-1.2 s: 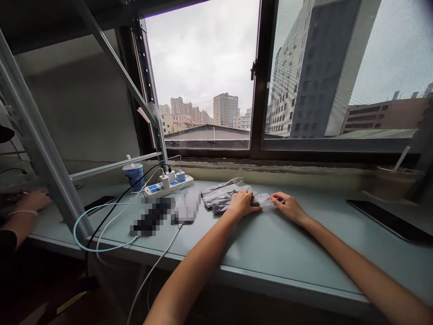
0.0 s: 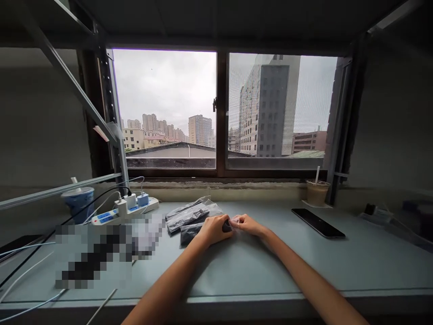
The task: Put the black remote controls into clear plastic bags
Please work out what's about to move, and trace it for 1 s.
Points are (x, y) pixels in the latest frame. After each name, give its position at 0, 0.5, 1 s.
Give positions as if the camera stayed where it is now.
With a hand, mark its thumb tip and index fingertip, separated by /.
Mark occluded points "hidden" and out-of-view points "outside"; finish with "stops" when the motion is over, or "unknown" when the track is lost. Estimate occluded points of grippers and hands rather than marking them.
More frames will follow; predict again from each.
black remote control: (203, 229) (203, 232) (221, 220)
left hand: (233, 232)/(230, 225) (232, 236)/(228, 227) (223, 228)/(224, 218)
right hand: (230, 223)/(234, 231) (229, 225)/(231, 231) (237, 215)/(240, 223)

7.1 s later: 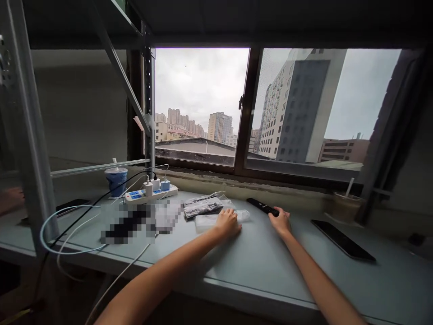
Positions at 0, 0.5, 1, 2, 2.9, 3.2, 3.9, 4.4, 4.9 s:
black remote control: (203, 210) (203, 210) (202, 210) (211, 213) (212, 212) (215, 211) (213, 209) (215, 206) (216, 208)
clear plastic bag: (220, 219) (222, 217) (229, 226) stops
clear plastic bag: (208, 209) (208, 209) (207, 210) (220, 213) (223, 213) (223, 211) (223, 207) (223, 205) (225, 207)
left hand: (241, 226)/(236, 221) (238, 220)/(238, 220) (229, 211)/(224, 208) (239, 216)/(238, 209) (237, 218)/(229, 211) (238, 216)/(232, 209) (236, 208)/(230, 203) (237, 207)/(232, 202) (238, 214)/(236, 204)
right hand: (270, 213)/(273, 209) (268, 216)/(268, 215) (267, 215)/(264, 212) (253, 217)/(249, 213) (256, 214)/(253, 207) (255, 212)/(255, 205) (256, 210)/(257, 215) (243, 225)/(246, 226) (254, 211)/(253, 213)

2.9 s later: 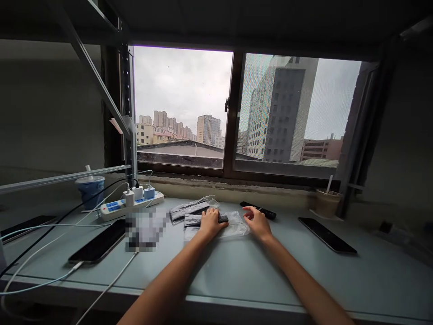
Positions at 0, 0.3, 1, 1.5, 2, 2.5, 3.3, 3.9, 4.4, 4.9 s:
black remote control: (202, 219) (204, 218) (202, 216) (204, 213) (206, 215) (207, 215) (209, 219) (212, 219) (217, 220) (217, 220)
clear plastic bag: (212, 219) (213, 218) (212, 214) (212, 212) (215, 214) (213, 216) (215, 217) (219, 219) (223, 218) (223, 218)
left hand: (227, 223)/(220, 216) (228, 221)/(222, 214) (226, 213)/(220, 207) (227, 212)/(222, 206) (229, 219)/(226, 208) (228, 221)/(227, 212) (230, 223)/(228, 212) (234, 226)/(233, 214) (239, 228)/(238, 216) (238, 226)/(236, 214)
right hand: (246, 217)/(243, 210) (246, 215)/(245, 209) (246, 213)/(248, 218) (234, 231)/(237, 231) (244, 214)/(244, 216) (242, 214)/(245, 218) (247, 212)/(237, 217) (240, 217)/(238, 220) (243, 213)/(245, 215) (240, 211)/(239, 213)

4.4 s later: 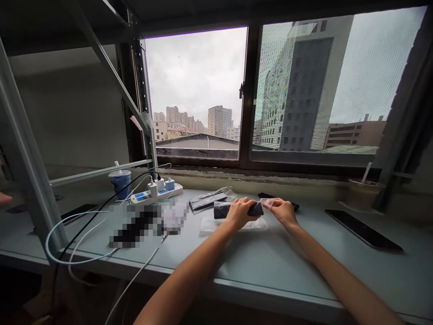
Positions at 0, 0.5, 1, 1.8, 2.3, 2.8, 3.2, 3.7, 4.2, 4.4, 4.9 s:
black remote control: (235, 209) (236, 210) (234, 204) (265, 200) (284, 201) (272, 201) (268, 204) (269, 203) (270, 202) (272, 203) (287, 206)
clear plastic bag: (242, 209) (242, 208) (241, 204) (241, 201) (237, 201) (240, 214) (242, 220) (240, 220) (237, 218) stops
left hand: (258, 218)/(256, 206) (257, 216)/(255, 205) (252, 214)/(253, 202) (247, 208)/(245, 198) (248, 197)/(243, 196) (253, 210)/(253, 211) (264, 231)/(262, 219) (260, 232)/(258, 223) (260, 228)/(256, 221) (249, 207)/(244, 205) (223, 205)/(217, 198)
right hand: (263, 203)/(264, 206) (260, 201)/(258, 204) (257, 204)/(257, 209) (287, 194)/(280, 197) (303, 198)/(302, 197) (274, 207)/(280, 200) (271, 209)/(277, 206) (275, 208)/(277, 202) (280, 207)/(280, 205) (282, 208)/(282, 205) (271, 202)/(267, 201)

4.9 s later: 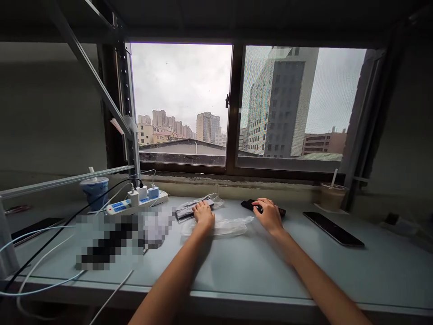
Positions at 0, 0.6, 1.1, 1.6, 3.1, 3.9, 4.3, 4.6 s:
black remote control: (194, 211) (200, 211) (214, 202) (221, 203) (224, 211) (231, 205) (243, 204) (258, 201)
clear plastic bag: (200, 209) (206, 210) (220, 201) (228, 203) (228, 211) (229, 204) (234, 203) (231, 202)
left hand: (210, 212)/(204, 206) (209, 213)/(204, 207) (223, 207)/(222, 195) (230, 209)/(231, 197) (232, 214)/(236, 205) (225, 206)/(227, 203) (228, 212)/(226, 207) (223, 205)/(220, 204)
right hand: (256, 207)/(252, 206) (236, 229)/(234, 229) (245, 205)/(244, 211) (252, 201)/(247, 204) (246, 207)/(242, 212) (253, 203)/(249, 205) (259, 200)/(257, 200) (277, 197)/(278, 202)

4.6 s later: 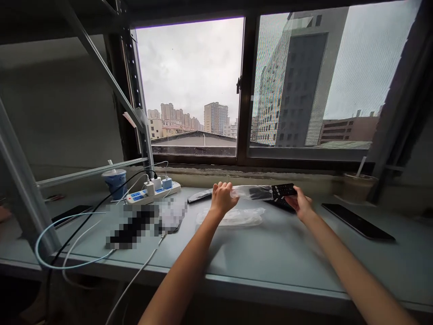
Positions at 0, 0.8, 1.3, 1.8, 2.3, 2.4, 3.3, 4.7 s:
black remote control: (273, 191) (284, 200) (276, 202) (267, 201) (269, 201) (269, 201) (273, 200) (273, 200)
black remote control: (200, 197) (200, 197) (200, 197) (200, 197) (200, 197) (200, 197) (208, 195) (229, 199)
clear plastic bag: (244, 192) (245, 198) (242, 202) (244, 212) (236, 210) stops
clear plastic bag: (204, 195) (204, 195) (204, 195) (204, 195) (204, 195) (204, 195) (212, 193) (236, 199)
left hand: (236, 195)/(233, 194) (232, 199)/(246, 193) (236, 203)/(241, 205) (247, 222)/(241, 222) (242, 218)/(240, 215) (243, 219)/(239, 216) (210, 200)/(204, 194) (229, 203)/(231, 198)
right hand: (292, 188)/(293, 192) (302, 195)/(301, 189) (278, 197)/(282, 192) (264, 202)/(271, 200) (270, 206)/(276, 204) (270, 205)/(277, 198) (270, 204)/(275, 198) (264, 197)/(261, 197)

